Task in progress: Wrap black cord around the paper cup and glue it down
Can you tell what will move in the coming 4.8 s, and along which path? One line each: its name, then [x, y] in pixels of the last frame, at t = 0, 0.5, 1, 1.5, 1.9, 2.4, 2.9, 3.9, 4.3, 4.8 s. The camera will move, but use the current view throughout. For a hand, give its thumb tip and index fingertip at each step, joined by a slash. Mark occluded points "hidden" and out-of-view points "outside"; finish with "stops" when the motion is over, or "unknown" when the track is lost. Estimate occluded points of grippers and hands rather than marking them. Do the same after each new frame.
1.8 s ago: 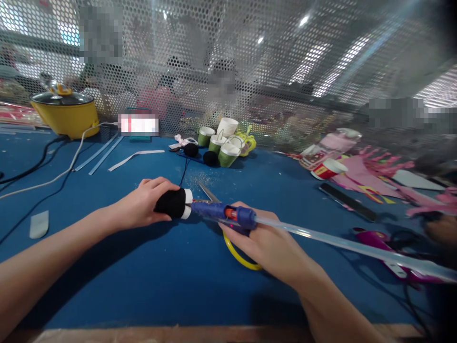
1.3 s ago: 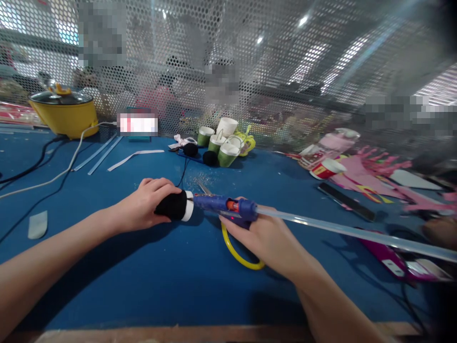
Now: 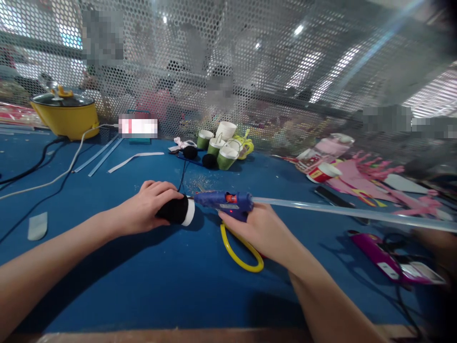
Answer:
white paper cup wrapped in black cord: [177, 211] [176, 209] [176, 208] [176, 206] [175, 207] [175, 207] [177, 209] [178, 209] [183, 219] [182, 222]
blue hot glue gun: [228, 202] [229, 205] [231, 212] [229, 216] [227, 219] [229, 209] [225, 199] [221, 187] [235, 191] [235, 191]
black cord: [183, 176] [183, 176] [183, 176] [183, 176] [183, 176] [183, 176] [183, 176] [183, 176] [186, 180] [201, 193]
left hand: [165, 218]/[182, 198] [166, 218]/[182, 197] [166, 217]/[182, 196] [167, 218]/[181, 194] [167, 217]/[180, 194] [165, 217]/[181, 195] [166, 218]/[182, 196] [170, 219]/[185, 199] [173, 229]/[191, 209] [180, 237]/[187, 206]
right hand: [221, 210]/[232, 224] [226, 214]/[226, 225] [227, 221]/[222, 225] [224, 222]/[225, 230] [224, 226]/[225, 233] [227, 217]/[224, 222] [222, 208]/[225, 219] [218, 181]/[224, 192] [180, 189]/[179, 193] [200, 178]/[203, 183]

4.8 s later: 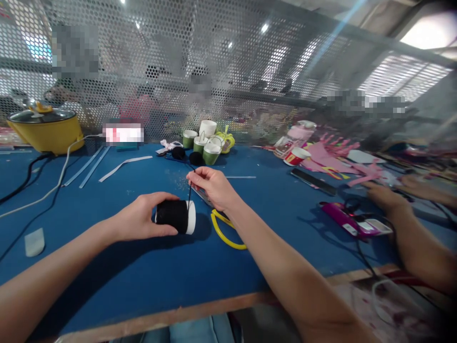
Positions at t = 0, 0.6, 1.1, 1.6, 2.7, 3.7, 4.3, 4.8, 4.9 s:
white paper cup wrapped in black cord: [176, 216] [178, 216] [178, 211] [178, 211] [177, 207] [173, 209] stops
blue hot glue gun: [218, 181] [218, 181] [218, 181] [218, 181] [218, 181] [218, 181] [218, 181] [215, 177] [214, 172]
black cord: [190, 189] [188, 188] [185, 180] [184, 181] [181, 180] [181, 178] [173, 175] stops
left hand: [176, 229]/[179, 202] [174, 232]/[182, 202] [175, 225]/[182, 199] [177, 225]/[181, 197] [176, 221]/[180, 193] [173, 222]/[178, 196] [170, 220]/[179, 197] [163, 220]/[177, 197] [162, 217]/[176, 196]
right hand: [186, 174]/[190, 179] [182, 181]/[187, 187] [179, 186]/[186, 191] [178, 188]/[186, 193] [181, 183]/[188, 191] [183, 170]/[175, 188] [203, 161]/[206, 171] [220, 187]/[221, 181] [221, 186]/[221, 178]

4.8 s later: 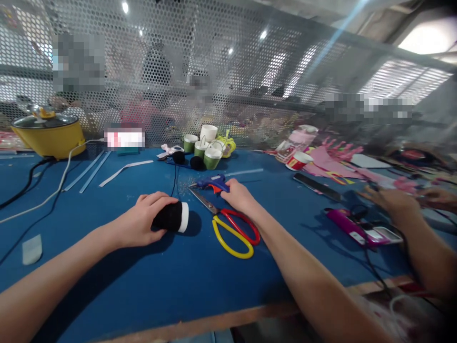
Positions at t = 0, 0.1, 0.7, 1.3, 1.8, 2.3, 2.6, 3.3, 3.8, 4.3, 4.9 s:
white paper cup wrapped in black cord: [171, 216] [171, 214] [165, 208] [164, 207] [164, 207] [167, 209] [167, 210] [165, 209] [165, 207] [167, 210] [169, 211]
blue hot glue gun: [216, 183] [215, 178] [212, 200] [212, 205] [212, 207] [213, 200] [214, 200] [213, 202] [211, 210] [213, 205] [209, 195]
left hand: [162, 226]/[178, 203] [162, 224]/[176, 202] [161, 219]/[170, 195] [163, 217]/[170, 194] [162, 218]/[170, 195] [160, 219]/[171, 198] [160, 218]/[172, 199] [161, 217]/[171, 199] [162, 218]/[170, 197] [161, 219]/[171, 199] [160, 220]/[173, 201]
right hand: [221, 193]/[222, 187] [222, 191]/[222, 183] [208, 212]/[209, 219] [211, 213]/[207, 220] [210, 217]/[209, 223] [209, 210]/[210, 217] [210, 212]/[215, 221] [210, 213]/[216, 225] [211, 220]/[209, 222] [212, 215]/[210, 219] [207, 207]/[214, 217]

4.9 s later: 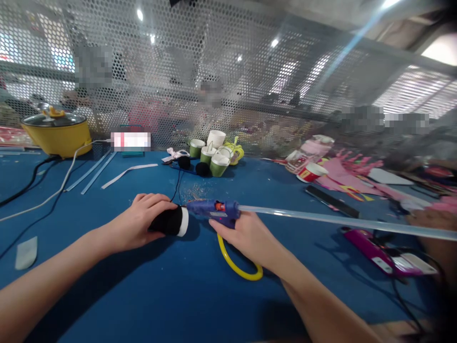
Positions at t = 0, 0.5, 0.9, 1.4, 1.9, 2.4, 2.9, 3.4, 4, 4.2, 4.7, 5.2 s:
white paper cup wrapped in black cord: [171, 220] [168, 217] [167, 216] [168, 218] [167, 216] [168, 218] [169, 219] [178, 226] [178, 228] [177, 227] [180, 233] [182, 228]
blue hot glue gun: [217, 209] [220, 219] [217, 225] [219, 217] [218, 226] [219, 218] [223, 203] [219, 191] [234, 200] stops
black cord: [177, 185] [177, 185] [177, 185] [177, 185] [177, 185] [177, 185] [177, 185] [177, 185] [188, 197] [197, 202] [196, 204] [196, 193]
left hand: [161, 229]/[176, 209] [163, 227]/[174, 206] [164, 227]/[172, 204] [162, 228]/[174, 207] [165, 226]/[172, 204] [161, 228]/[174, 207] [161, 229]/[174, 208] [169, 237]/[184, 216] [172, 240]/[184, 209] [176, 242]/[181, 211] [178, 250]/[186, 218] [177, 244]/[187, 217]
right hand: [212, 220]/[220, 231] [216, 227]/[216, 234] [216, 234]/[213, 235] [215, 226]/[217, 234] [215, 232]/[219, 241] [213, 227]/[213, 230] [216, 214]/[222, 224] [220, 191]/[225, 201] [184, 196]/[187, 198] [197, 188]/[201, 193] [192, 192]/[196, 198] [187, 198]/[193, 205]

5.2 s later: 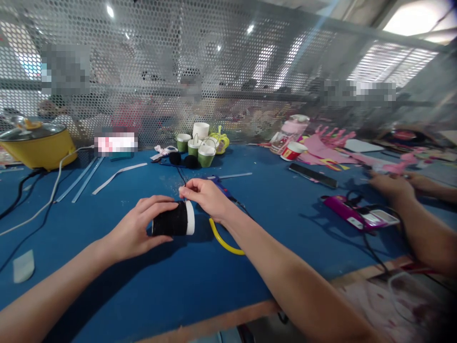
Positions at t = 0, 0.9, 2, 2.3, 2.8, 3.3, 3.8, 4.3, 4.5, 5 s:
white paper cup wrapped in black cord: [174, 218] [171, 212] [177, 233] [178, 232] [169, 218] [162, 214] stops
blue hot glue gun: [219, 184] [219, 184] [219, 184] [219, 184] [211, 183] [208, 180] [208, 195] [208, 199] [208, 198] [208, 203]
black cord: [184, 184] [181, 182] [174, 191] [174, 190] [172, 182] stops
left hand: [171, 234]/[177, 207] [173, 231]/[173, 197] [175, 248]/[184, 212] [175, 247]/[182, 216] [166, 232]/[170, 207] [164, 227]/[164, 201] stops
right hand: [175, 190]/[183, 195] [174, 192]/[183, 194] [170, 199]/[175, 199] [174, 189]/[177, 195] [217, 191]/[217, 190] [206, 197]/[210, 202] [207, 207]/[209, 212] [206, 210]/[220, 222] [208, 209]/[220, 222] [209, 214]/[218, 226]

